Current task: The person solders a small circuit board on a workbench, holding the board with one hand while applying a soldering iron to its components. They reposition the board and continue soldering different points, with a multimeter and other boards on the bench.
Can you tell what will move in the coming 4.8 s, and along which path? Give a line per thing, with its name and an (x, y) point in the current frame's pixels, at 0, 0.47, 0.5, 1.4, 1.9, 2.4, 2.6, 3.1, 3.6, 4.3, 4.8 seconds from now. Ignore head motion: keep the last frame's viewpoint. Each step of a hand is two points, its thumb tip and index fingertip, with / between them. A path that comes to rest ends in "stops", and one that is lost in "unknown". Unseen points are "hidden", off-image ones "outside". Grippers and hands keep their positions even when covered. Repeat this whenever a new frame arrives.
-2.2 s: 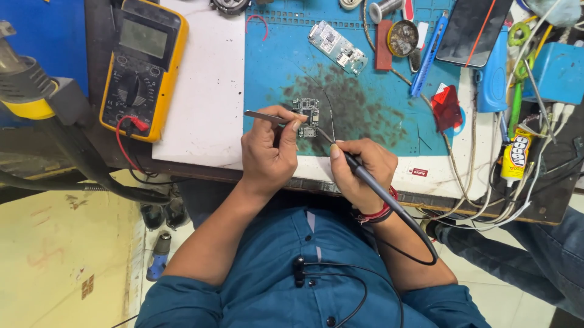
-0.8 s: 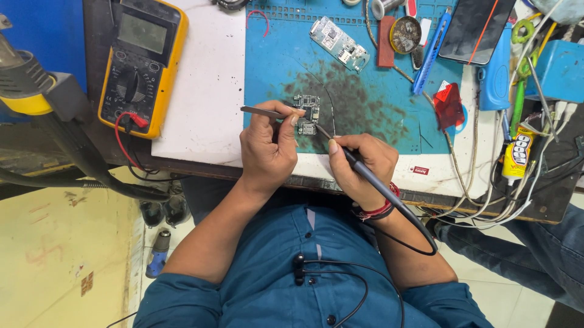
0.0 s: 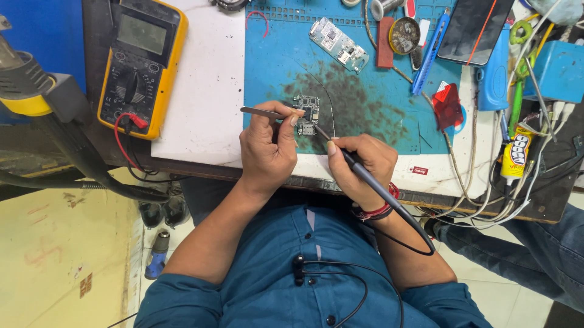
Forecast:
small dark circuit board: (307, 115) (317, 118) (316, 119) (320, 122) (331, 127) (345, 133) (347, 128) (356, 118) (329, 120) (323, 120) (321, 118)
metal tweezers: (271, 114) (281, 118) (280, 119) (284, 120) (296, 126) (309, 134) (311, 127) (320, 117) (290, 119) (283, 118) (283, 118)
corded soldering iron: (359, 169) (368, 171) (367, 172) (371, 175) (382, 179) (396, 185) (398, 180) (405, 172) (380, 177) (375, 176) (372, 176)
left hand: (294, 115)/(290, 111) (306, 122)/(301, 119) (307, 122)/(302, 119) (310, 121)/(305, 118) (319, 130)/(314, 126) (333, 134)/(329, 130) (335, 130)/(330, 125) (343, 119)/(338, 115) (316, 120)/(312, 116) (310, 121)/(304, 116) (308, 119)/(303, 116)
right hand: (332, 143)/(337, 141) (343, 150)/(347, 148) (343, 151)/(348, 148) (346, 150)/(350, 147) (354, 157)/(358, 154) (369, 161)/(373, 159) (370, 157)/(375, 155) (378, 148)/(382, 145) (353, 152)/(357, 148) (347, 150)/(353, 147) (345, 150)/(350, 148)

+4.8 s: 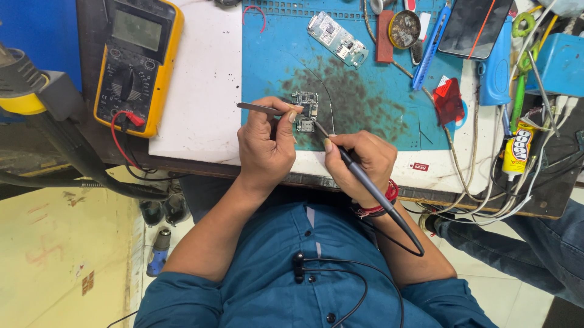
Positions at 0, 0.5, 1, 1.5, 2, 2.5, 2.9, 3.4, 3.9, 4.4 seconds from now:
small dark circuit board: (306, 111) (304, 112) (302, 113) (302, 111) (301, 112) (300, 124) (314, 132) (313, 127) stops
metal tweezers: (268, 110) (266, 111) (263, 112) (263, 110) (261, 111) (247, 121) (263, 126) (273, 118) stops
corded soldering iron: (354, 168) (349, 172) (341, 174) (340, 174) (340, 176) (319, 151) (328, 154) (346, 157) (347, 164) (347, 163)
left hand: (293, 112)/(288, 109) (292, 113)/(286, 108) (288, 114)/(283, 109) (289, 111)/(283, 107) (287, 114)/(281, 109) (266, 120)/(256, 114) (276, 126)/(268, 121) (290, 121)/(285, 116) stops
right hand: (329, 143)/(334, 140) (327, 146)/(335, 139) (316, 149)/(327, 144) (317, 147)/(325, 143) (319, 151)/(326, 146) (304, 150)/(305, 113) (312, 149)/(319, 122) (330, 141)/(342, 124) (324, 147)/(329, 146) (324, 147)/(329, 145)

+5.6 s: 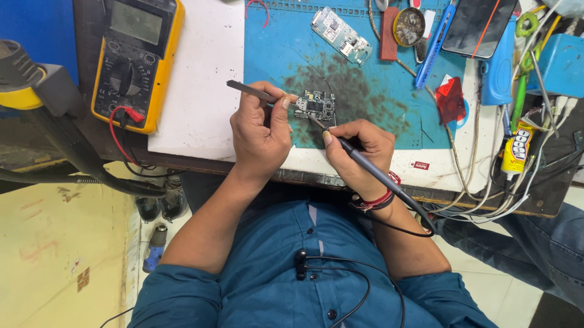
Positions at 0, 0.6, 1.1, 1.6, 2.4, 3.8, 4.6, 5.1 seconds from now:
corded soldering iron: (358, 158) (341, 146) (352, 152) (367, 153) (351, 159) (358, 150) stops
right hand: (329, 135)/(333, 132) (324, 121)/(336, 92) (332, 123)/(343, 102) (335, 130)/(339, 126) (322, 135)/(328, 131) (328, 130)/(335, 127) (325, 128)/(334, 126) (323, 130)/(331, 127)

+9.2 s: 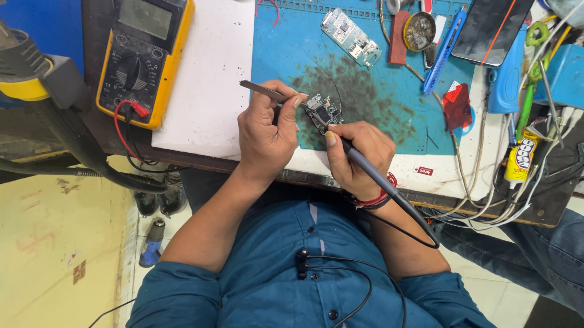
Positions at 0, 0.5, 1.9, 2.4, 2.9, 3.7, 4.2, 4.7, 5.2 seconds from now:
right hand: (330, 132)/(335, 129) (334, 132)/(337, 131) (343, 138)/(349, 136) (334, 138)/(339, 138) stops

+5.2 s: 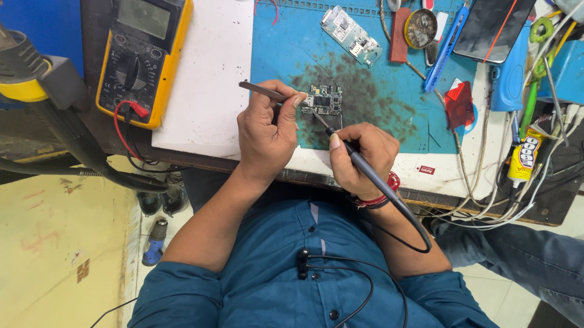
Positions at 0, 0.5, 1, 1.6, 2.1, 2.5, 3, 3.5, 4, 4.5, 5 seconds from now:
small dark circuit board: (322, 100) (322, 99) (322, 99) (322, 99) (323, 98) (323, 99) (322, 102) (321, 114) stops
right hand: (336, 137)/(341, 137) (336, 133)/(343, 134) (336, 133)/(342, 133) (342, 124)/(350, 116) (335, 132)/(341, 131) (333, 131)/(340, 131) (336, 118)/(346, 99) (337, 125)/(357, 102) (336, 137)/(341, 135) (329, 137)/(336, 133) (328, 137)/(333, 133)

